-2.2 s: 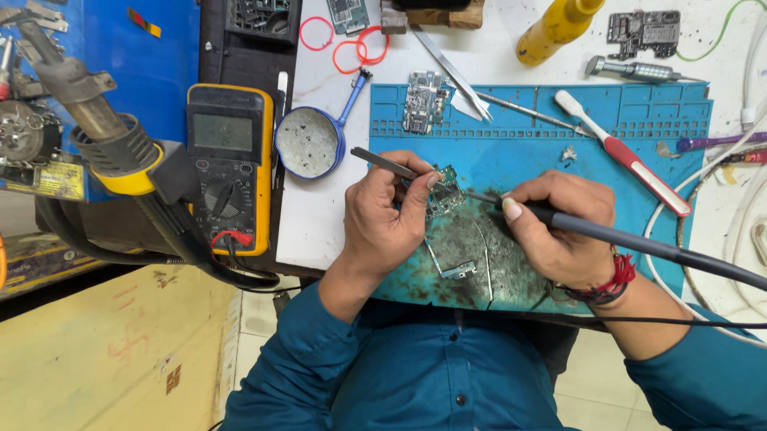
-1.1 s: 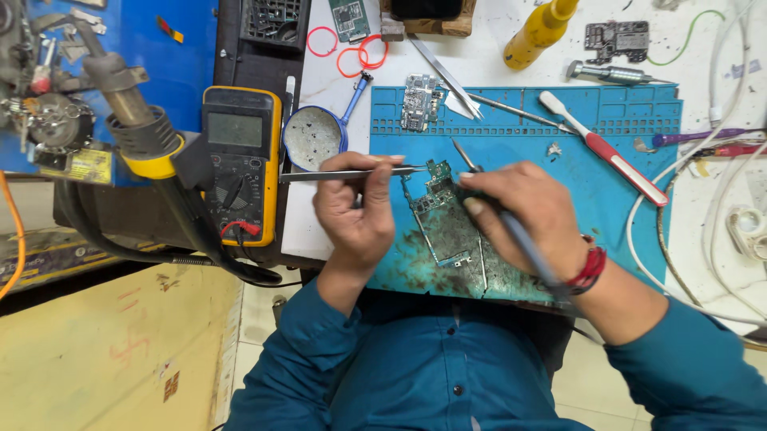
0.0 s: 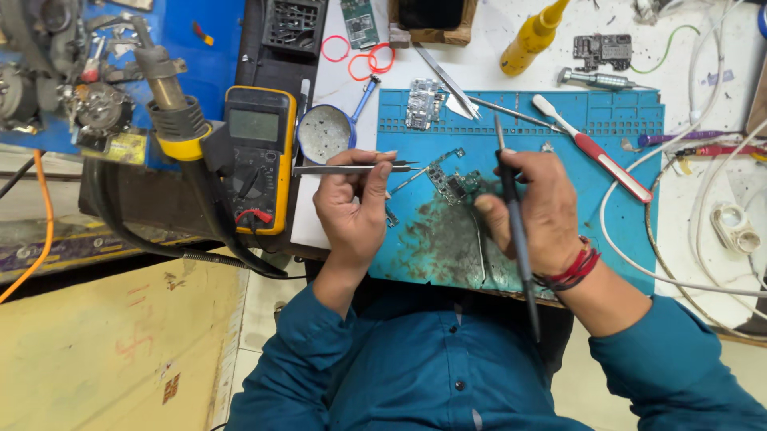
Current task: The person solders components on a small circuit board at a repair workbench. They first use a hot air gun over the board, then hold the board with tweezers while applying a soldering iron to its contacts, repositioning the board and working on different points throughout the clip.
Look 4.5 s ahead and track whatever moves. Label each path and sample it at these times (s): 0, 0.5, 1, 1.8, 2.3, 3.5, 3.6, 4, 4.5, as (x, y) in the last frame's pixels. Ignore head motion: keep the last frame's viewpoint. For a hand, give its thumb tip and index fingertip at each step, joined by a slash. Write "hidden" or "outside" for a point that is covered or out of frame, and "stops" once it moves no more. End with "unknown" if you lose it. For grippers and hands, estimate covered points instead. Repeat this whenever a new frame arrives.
metal tweezers: (355, 169) (400, 219) (405, 216) stops
soldering iron: (514, 215) (544, 260) (535, 269) stops
left hand: (387, 170)/(376, 159) (433, 209)/(425, 199) stops
right hand: (479, 192)/(504, 154) (500, 228)/(508, 218) (487, 233)/(495, 228) (485, 234)/(492, 227) stops

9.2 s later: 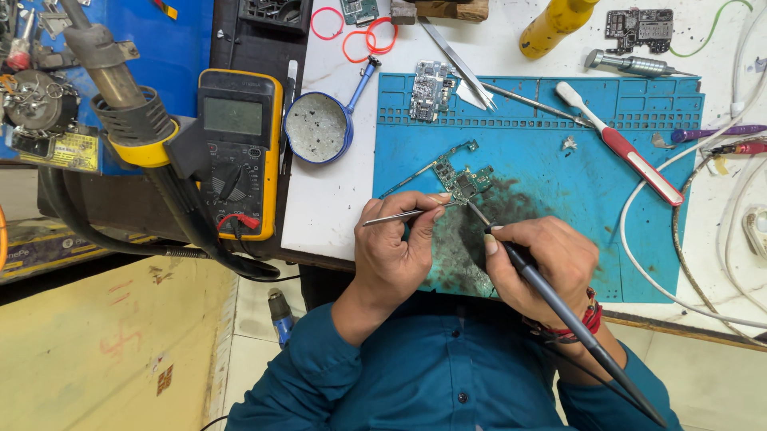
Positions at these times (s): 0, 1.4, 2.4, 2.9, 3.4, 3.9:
right hand: (492, 237)/(500, 231) (495, 238)/(503, 232) (498, 231)/(518, 225) (489, 237)/(506, 232) stops

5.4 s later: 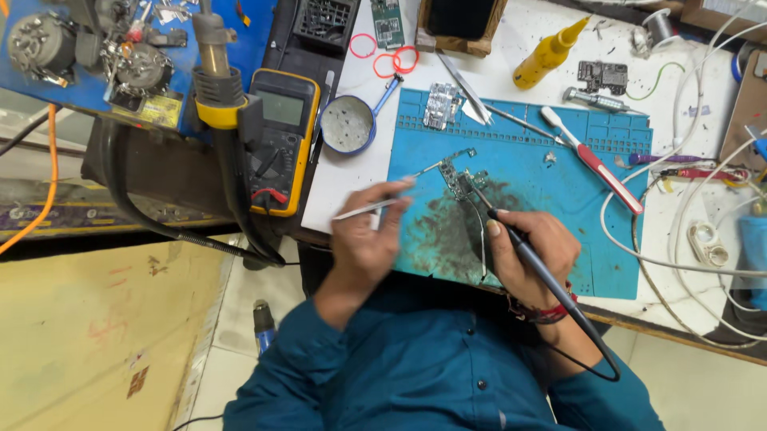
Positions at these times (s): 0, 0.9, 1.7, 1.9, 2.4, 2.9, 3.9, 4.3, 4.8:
metal tweezers: (374, 206) (309, 163) (299, 167) (304, 163) (300, 164) (415, 206) stops
left hand: (403, 199)/(398, 182) (332, 150)/(329, 140) (319, 154)/(316, 144) (326, 149)/(322, 140) (321, 151)/(320, 143) (441, 201)/(441, 192) stops

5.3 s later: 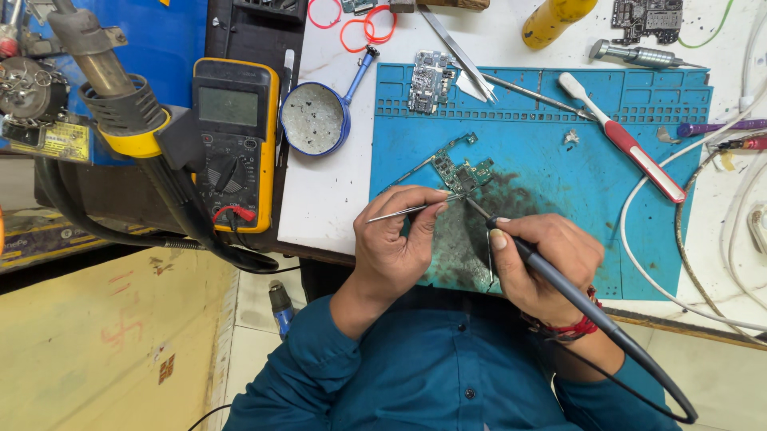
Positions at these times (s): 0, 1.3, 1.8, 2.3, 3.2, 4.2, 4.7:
metal tweezers: (407, 210) (406, 209) (407, 208) (407, 205) (408, 203) (371, 264) (376, 222)
soldering iron: (548, 271) (546, 269) (548, 272) (552, 269) (547, 269) (490, 246) (481, 257)
green circuit board with a long thin arm: (459, 172) (459, 172) (459, 172) (459, 172) (459, 172) (466, 181) (454, 195)
left hand: (441, 202)/(441, 191) (441, 200)/(440, 190) (440, 200)/(439, 189) (440, 198)/(439, 187) (440, 197)/(438, 188) (389, 257)/(388, 247) (402, 218)/(397, 206)
right hand: (496, 227)/(509, 227) (499, 226)/(510, 225) (498, 225)/(510, 225) (500, 222)/(511, 222) (501, 225)/(510, 224) (465, 214)/(479, 177) (456, 234)/(471, 200)

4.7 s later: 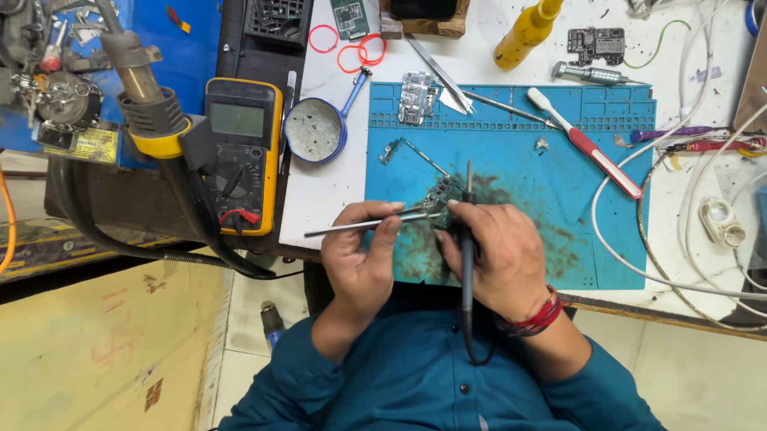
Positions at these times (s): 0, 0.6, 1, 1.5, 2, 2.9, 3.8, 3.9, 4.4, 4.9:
metal tweezers: (372, 224) (386, 210) (387, 212) (383, 212) (379, 209) (383, 201) stops
soldering iron: (467, 254) (535, 261) (531, 271) (527, 274) (526, 274) (514, 260) (514, 266) stops
left hand: (395, 220)/(390, 209) (413, 206)/(410, 198) (414, 207)/(411, 199) (411, 206)/(407, 200) (406, 203)/(403, 196) (414, 196)/(412, 191) stops
right hand: (444, 234)/(457, 202) (491, 231)/(495, 221) (485, 235)/(489, 233) (479, 240)/(486, 239) (479, 238)/(485, 237) (469, 222)/(475, 221) stops

